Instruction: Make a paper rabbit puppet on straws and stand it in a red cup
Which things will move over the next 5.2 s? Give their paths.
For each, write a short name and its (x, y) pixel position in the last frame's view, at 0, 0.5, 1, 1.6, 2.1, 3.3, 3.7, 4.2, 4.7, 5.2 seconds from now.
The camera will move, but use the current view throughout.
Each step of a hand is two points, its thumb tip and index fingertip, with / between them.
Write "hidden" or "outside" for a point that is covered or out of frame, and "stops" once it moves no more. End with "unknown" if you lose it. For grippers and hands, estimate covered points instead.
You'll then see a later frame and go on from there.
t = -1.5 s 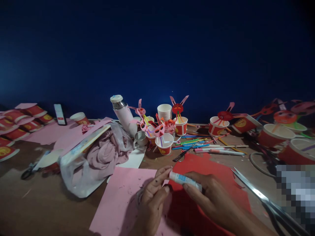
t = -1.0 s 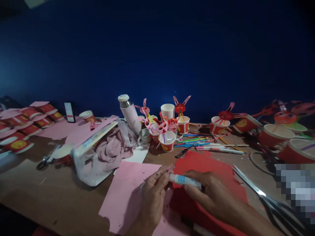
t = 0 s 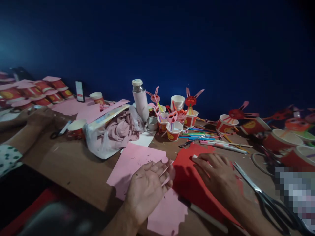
white glue stick: (196, 159) (203, 153) (209, 148) stops
small pink paper cutout: (165, 160) (165, 160) (167, 159) (164, 153) (166, 156) hidden hidden hidden hidden hidden
left hand: (155, 163)/(164, 160) (153, 160)/(165, 158) (158, 162)/(165, 160) (157, 158)/(162, 152) (162, 163)/(163, 159) (161, 133)/(162, 134) (163, 135)/(163, 136) (164, 138)/(164, 140) stops
right hand: (198, 164)/(192, 162) (178, 161)/(172, 164) (173, 158)/(171, 161) (174, 154)/(170, 155) (173, 157)/(169, 159) (163, 140)/(162, 143) (165, 138)/(165, 143) (166, 139)/(165, 143) (167, 141)/(166, 141) (167, 141)/(167, 140)

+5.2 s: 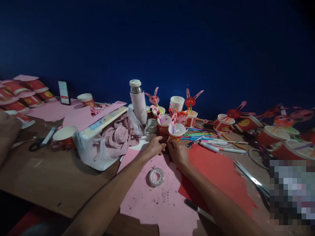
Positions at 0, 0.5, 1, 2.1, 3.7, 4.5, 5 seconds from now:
red cup with pink rabbit puppet: (176, 133) (176, 133) (176, 133) (176, 133) (190, 149) (183, 140) (180, 136)
left hand: (167, 141)/(167, 142) (166, 145)/(168, 141) (168, 141)/(167, 142) (166, 140)/(166, 141) (202, 151)/(191, 128) unknown
right hand: (169, 143)/(169, 142) (170, 143)/(169, 142) (170, 144)/(169, 143) (180, 149)/(177, 151) (223, 164)/(218, 170) (218, 156)/(212, 156) unknown

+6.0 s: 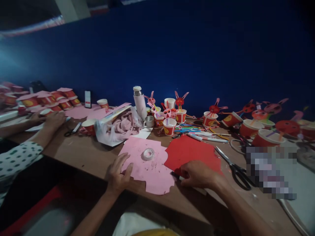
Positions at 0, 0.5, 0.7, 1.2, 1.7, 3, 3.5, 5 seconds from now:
white glue stick: (195, 136) (195, 136) (195, 136) (195, 136) (195, 136) (166, 139) (167, 139) (160, 130)
clear tape roll: (148, 154) (148, 154) (147, 154) (169, 140) (169, 148) hidden hidden (169, 140)
white marker with black cap: (178, 176) (182, 153) (186, 144) (185, 145) (188, 145) stops
left hand: (131, 164)/(130, 156) (131, 159)/(134, 155) (146, 158)/(146, 140) (169, 143)/(175, 132) (171, 147)/(175, 140) (164, 134)/(169, 134) (166, 133)/(171, 136) (161, 128)/(162, 129)
right hand: (184, 181)/(184, 178) (182, 151)/(180, 157) (185, 146)/(181, 145) (186, 149)/(185, 151) unknown

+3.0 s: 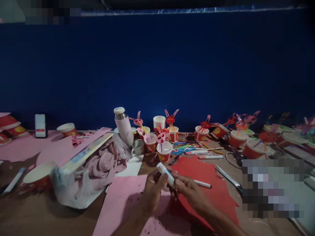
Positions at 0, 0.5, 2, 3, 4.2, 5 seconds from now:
white glue stick: (166, 174) (168, 174) (157, 163) (140, 163) (147, 171) (139, 169)
clear tape roll: hidden hidden (173, 180) (169, 187) stops
white marker with black cap: (199, 183) (199, 183) (199, 183) (199, 183) (199, 183) (191, 176)
left hand: (168, 174)/(172, 171) (169, 172)/(174, 172) (160, 165)/(161, 163) (139, 158)/(146, 162) (151, 170)/(148, 165) (138, 166)/(139, 163)
right hand: (174, 180)/(170, 191) (175, 176)/(169, 195) (197, 174)/(193, 175) (168, 193)/(166, 182) (233, 148)/(230, 148) (192, 175)/(193, 179)

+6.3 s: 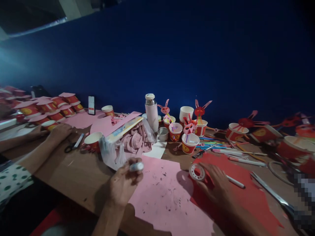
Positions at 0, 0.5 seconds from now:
white glue stick: (136, 167) (182, 156)
left hand: (133, 167)/(133, 163) (181, 159)/(185, 153)
right hand: (197, 178)/(196, 168) (210, 174)/(205, 171)

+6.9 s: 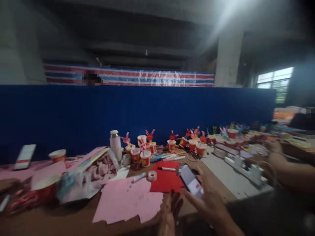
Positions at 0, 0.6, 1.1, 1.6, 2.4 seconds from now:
black smartphone with charging cable: (191, 182) (174, 222) (175, 231) (177, 232) (180, 232)
left hand: (169, 203)/(175, 195) (164, 233)/(163, 206) (160, 230)/(175, 212) (161, 230)/(174, 213) (164, 233)/(171, 215)
right hand: (192, 188)/(198, 167) (186, 206)/(190, 178) outside/(192, 196) outside/(193, 206) outside/(185, 211)

